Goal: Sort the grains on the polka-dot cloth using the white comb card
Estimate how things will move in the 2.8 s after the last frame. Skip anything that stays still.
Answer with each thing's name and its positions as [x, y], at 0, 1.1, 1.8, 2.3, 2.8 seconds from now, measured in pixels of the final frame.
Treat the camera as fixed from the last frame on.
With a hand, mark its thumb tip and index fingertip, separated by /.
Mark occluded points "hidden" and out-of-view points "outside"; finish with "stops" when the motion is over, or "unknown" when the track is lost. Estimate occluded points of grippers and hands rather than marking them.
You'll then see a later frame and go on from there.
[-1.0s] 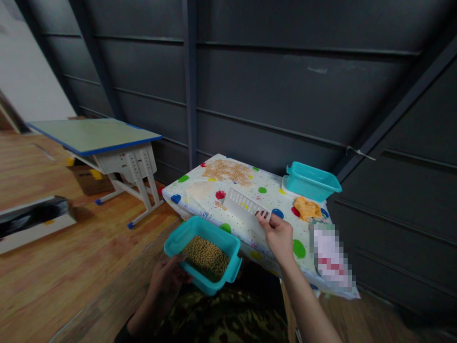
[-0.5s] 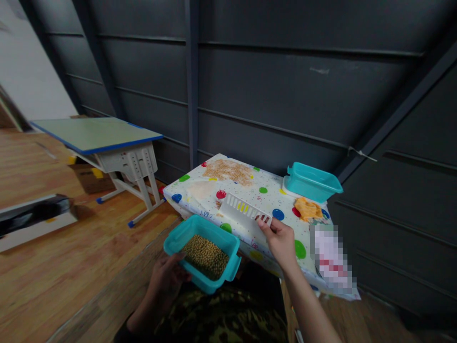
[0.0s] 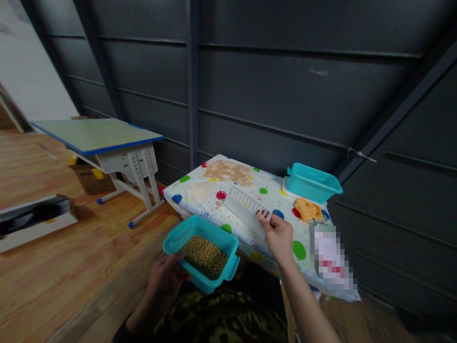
white slotted comb card: [246, 209] [245, 223] [240, 215] [233, 221] [235, 206]
right hand: [257, 211]/[259, 225] [254, 222]/[253, 232] [251, 215]/[252, 228] [247, 222]/[250, 236] [245, 208]/[250, 224]

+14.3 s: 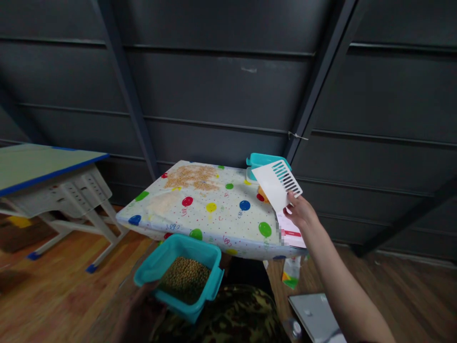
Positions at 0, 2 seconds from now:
white slotted comb card: [277, 185] [211, 182]
left hand: [160, 278]/[154, 282] [158, 277]/[151, 293]
right hand: [283, 188]/[289, 194] [219, 186]/[223, 194]

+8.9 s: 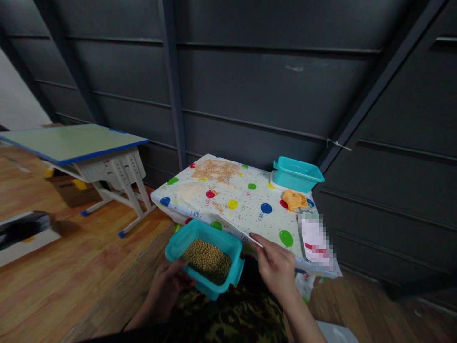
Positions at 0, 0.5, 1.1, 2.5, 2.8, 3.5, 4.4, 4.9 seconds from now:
white slotted comb card: [239, 232] [242, 225] [245, 230] [244, 228] [262, 225] [243, 227] [244, 211] [241, 221]
right hand: [259, 243]/[246, 238] [259, 237]/[251, 236] [262, 242]/[254, 242] [261, 238]/[252, 238] [277, 238]/[271, 238] [257, 238]/[252, 238] [255, 213]/[256, 225] [254, 227]/[250, 232]

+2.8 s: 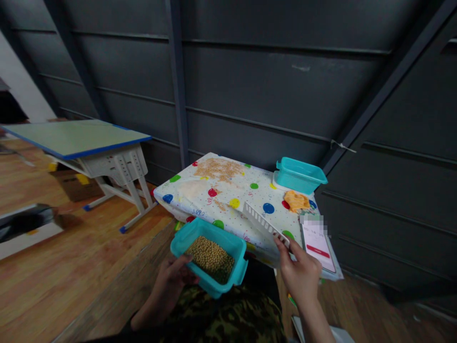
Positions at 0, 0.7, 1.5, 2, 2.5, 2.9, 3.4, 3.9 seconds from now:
white slotted comb card: [264, 225] [246, 226] [247, 211] [243, 220] [241, 208] [236, 213] [236, 215] [229, 200]
teal plastic tub containing beans: [209, 255] [209, 255] [208, 255] [206, 253] [205, 252] [204, 252] stops
left hand: [193, 253]/[188, 267] [193, 253]/[188, 268] [194, 253]/[185, 266] [191, 251]/[185, 263] [191, 251]/[181, 261] [192, 252]/[182, 260] stops
right hand: [279, 238]/[273, 237] [260, 237]/[254, 237] [258, 213]/[258, 225] [256, 227]/[252, 231] [254, 212]/[251, 219] [249, 216]/[247, 223] [250, 220]/[246, 223] [239, 201]/[237, 212]

